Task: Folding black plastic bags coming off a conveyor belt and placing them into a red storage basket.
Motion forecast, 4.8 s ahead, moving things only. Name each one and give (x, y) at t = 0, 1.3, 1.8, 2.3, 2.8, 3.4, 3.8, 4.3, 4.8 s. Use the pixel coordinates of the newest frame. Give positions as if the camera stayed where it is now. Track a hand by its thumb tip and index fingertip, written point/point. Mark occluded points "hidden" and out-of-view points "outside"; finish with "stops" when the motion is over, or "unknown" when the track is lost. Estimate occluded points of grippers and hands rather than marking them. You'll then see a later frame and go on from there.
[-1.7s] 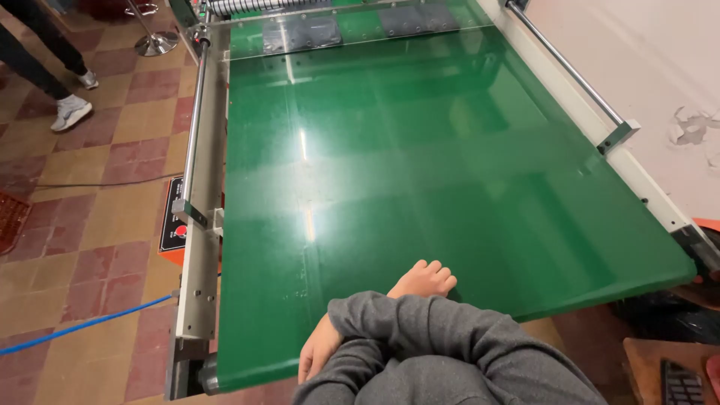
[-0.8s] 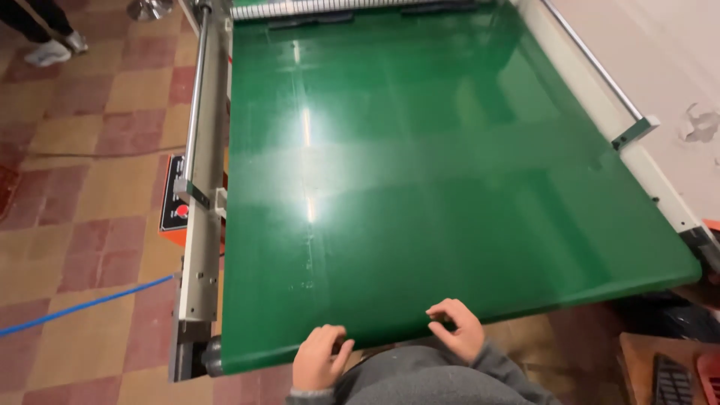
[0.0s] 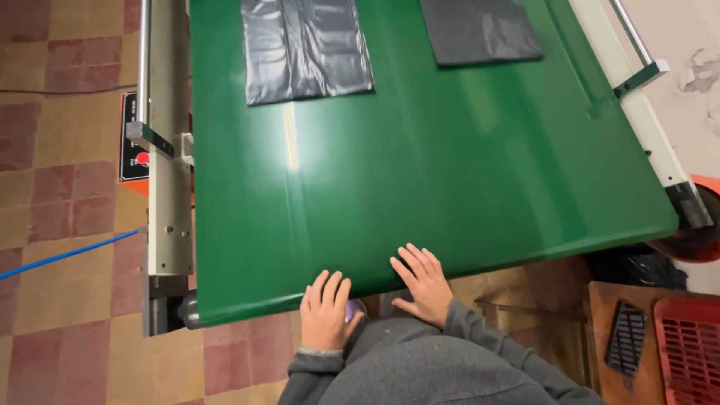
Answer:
black plastic bag: (306, 45) (340, 168) (345, 157) (330, 188) (337, 197) (357, 212) (367, 214) stops
black plastic bag: (480, 27) (480, 27) (480, 27) (480, 27) (480, 27) (480, 27) (480, 27) (480, 27) (564, 147)
left hand: (360, 313)/(347, 280) (263, 125)/(260, 122) (291, 130)/(277, 111) (239, 177)/(276, 180) (336, 206)/(322, 174) (344, 269)/(338, 265) (338, 210)/(324, 218) (481, 285)/(504, 254) (527, 256)/(525, 251)
right hand: (393, 303)/(393, 259) (385, 121)/(388, 114) (369, 126)/(369, 116) (394, 208)/(389, 200) (321, 204)/(325, 165) (348, 277)/(334, 253) (392, 221)/(381, 222) (559, 280)/(568, 239) (608, 250)/(603, 242)

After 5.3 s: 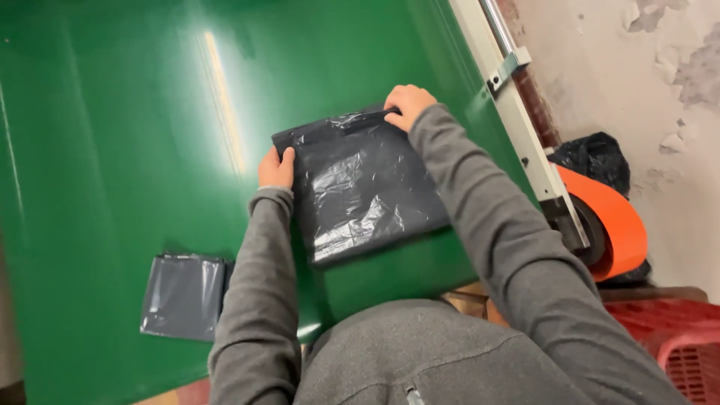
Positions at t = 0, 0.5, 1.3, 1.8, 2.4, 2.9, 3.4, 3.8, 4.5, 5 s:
black plastic bag: (184, 296) (184, 296) (184, 296) (184, 296) (184, 296) (184, 296) (198, 299) (210, 293) outside outside
black plastic bag: (362, 186) (363, 194) (379, 223) (373, 217) (389, 226) (407, 236) (223, 269) (233, 273) (389, 394) outside
left hand: (292, 149)/(290, 143) (312, 181)/(320, 176) (373, 235)/(359, 201) (331, 276)/(330, 268) (357, 223)/(347, 224) (363, 248)/(351, 241) (170, 280)/(154, 278) (193, 269)/(168, 257) outside/(416, 403) (418, 369)/(425, 358)
right hand: (386, 120)/(387, 109) (378, 130)/(377, 117) (341, 229)/(344, 196) (355, 287)/(348, 249) (418, 235)/(404, 230) (419, 240)/(423, 234) (214, 291)/(217, 254) (217, 290)/(225, 251) outside/(424, 404) outside

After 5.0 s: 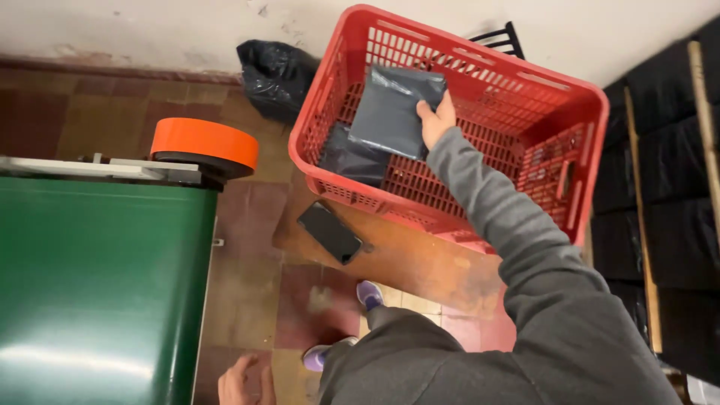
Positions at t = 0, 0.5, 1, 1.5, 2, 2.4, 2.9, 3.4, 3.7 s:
black plastic bag: (394, 115) (360, 152) hidden hidden hidden hidden hidden hidden hidden
black plastic bag: (395, 109) (359, 147) hidden hidden hidden hidden hidden hidden hidden
left hand: (265, 366)/(251, 359) (267, 388)/(251, 380) outside outside outside outside outside outside outside
right hand: (420, 99)/(434, 77) (379, 142)/(394, 136) (253, 239)/(239, 216) outside outside outside outside outside outside

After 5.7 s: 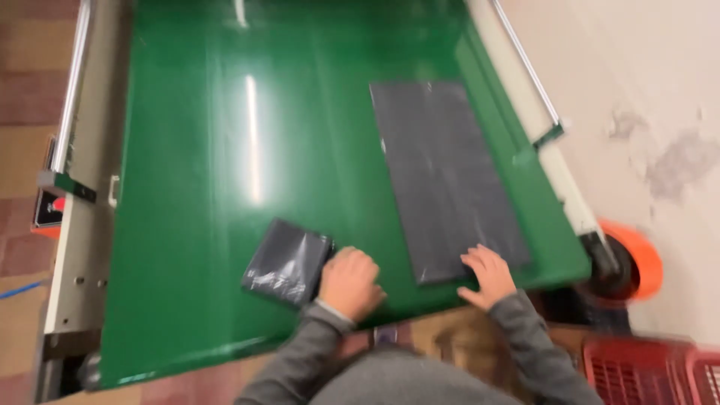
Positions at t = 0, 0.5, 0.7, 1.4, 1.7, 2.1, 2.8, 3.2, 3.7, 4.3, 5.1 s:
black plastic bag: (288, 263) (288, 263) (288, 263) (288, 263) (288, 263) (288, 263) (288, 263) (288, 263) (288, 263) (323, 255) (352, 278)
black plastic bag: (443, 178) (443, 178) (535, 226) (431, 179) (424, 174) (430, 166) (443, 184) (464, 206) (469, 210) (319, 246) (366, 273)
left hand: (379, 291)/(371, 277) (433, 269)/(432, 262) (490, 319)/(490, 314) (379, 147)/(380, 150) (372, 149)/(363, 150) (414, 152)/(414, 158) (395, 206)/(385, 189) (443, 242)/(434, 243) (450, 197)/(437, 185) (299, 241)/(284, 238) (348, 276)/(349, 259)

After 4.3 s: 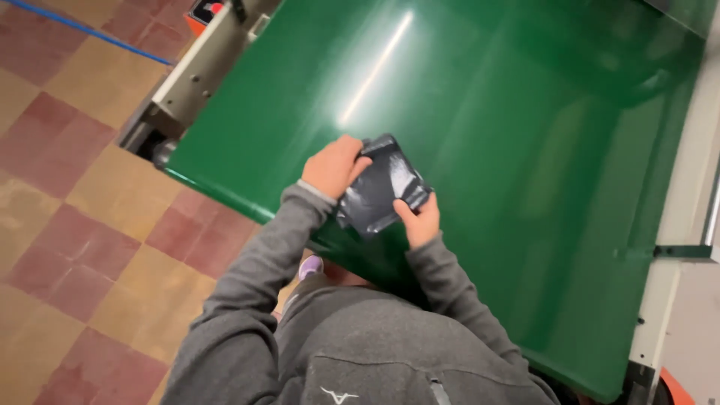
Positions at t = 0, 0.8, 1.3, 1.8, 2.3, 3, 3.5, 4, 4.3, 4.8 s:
black plastic bag: (377, 195) (397, 233) outside outside hidden hidden hidden hidden hidden hidden
black plastic bag: (382, 183) (406, 230) outside outside hidden hidden hidden hidden hidden hidden
black plastic bag: outside outside outside outside outside outside (348, 129) (358, 119) (362, 120) (370, 116)
left hand: (371, 165)/(361, 154) (390, 225)/(401, 211) unknown
right hand: (400, 204)/(413, 190) (392, 239)/(436, 203) outside outside (660, 309)/(668, 293) (339, 254)/(367, 224) (354, 255)/(349, 242) (419, 153)/(420, 149) (432, 84)/(435, 82) (421, 94)/(432, 85)

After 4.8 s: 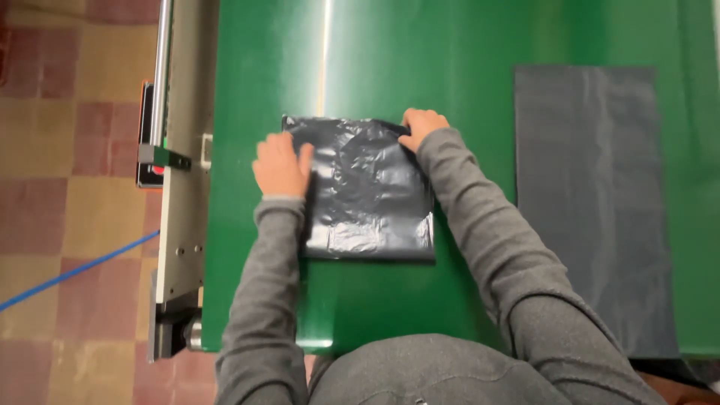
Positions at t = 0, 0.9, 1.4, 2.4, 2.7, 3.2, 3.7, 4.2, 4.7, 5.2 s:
black plastic bag: (362, 189) (350, 244) (385, 247) stops
black plastic bag: (594, 202) (594, 202) (594, 202) (564, 210) (544, 215) (507, 192) (520, 214) (528, 226) (531, 246) (548, 237)
left hand: (312, 149)/(295, 143) (307, 261)/(307, 252) (349, 222)/(342, 228) (559, 351)/(560, 344) (534, 255)/(529, 247) (491, 132)/(477, 126) (482, 178)/(508, 179) (519, 254)/(514, 227) (561, 259)/(550, 269) (569, 229)/(560, 215)
right hand: (402, 137)/(409, 122) (354, 277)/(344, 247) (402, 256)/(397, 245) (621, 362)/(623, 336) (673, 279)/(672, 265) (594, 138)/(604, 115) (629, 192)/(638, 182) (607, 281)/(608, 266) (540, 295)/(536, 284) (582, 264)/(573, 252)

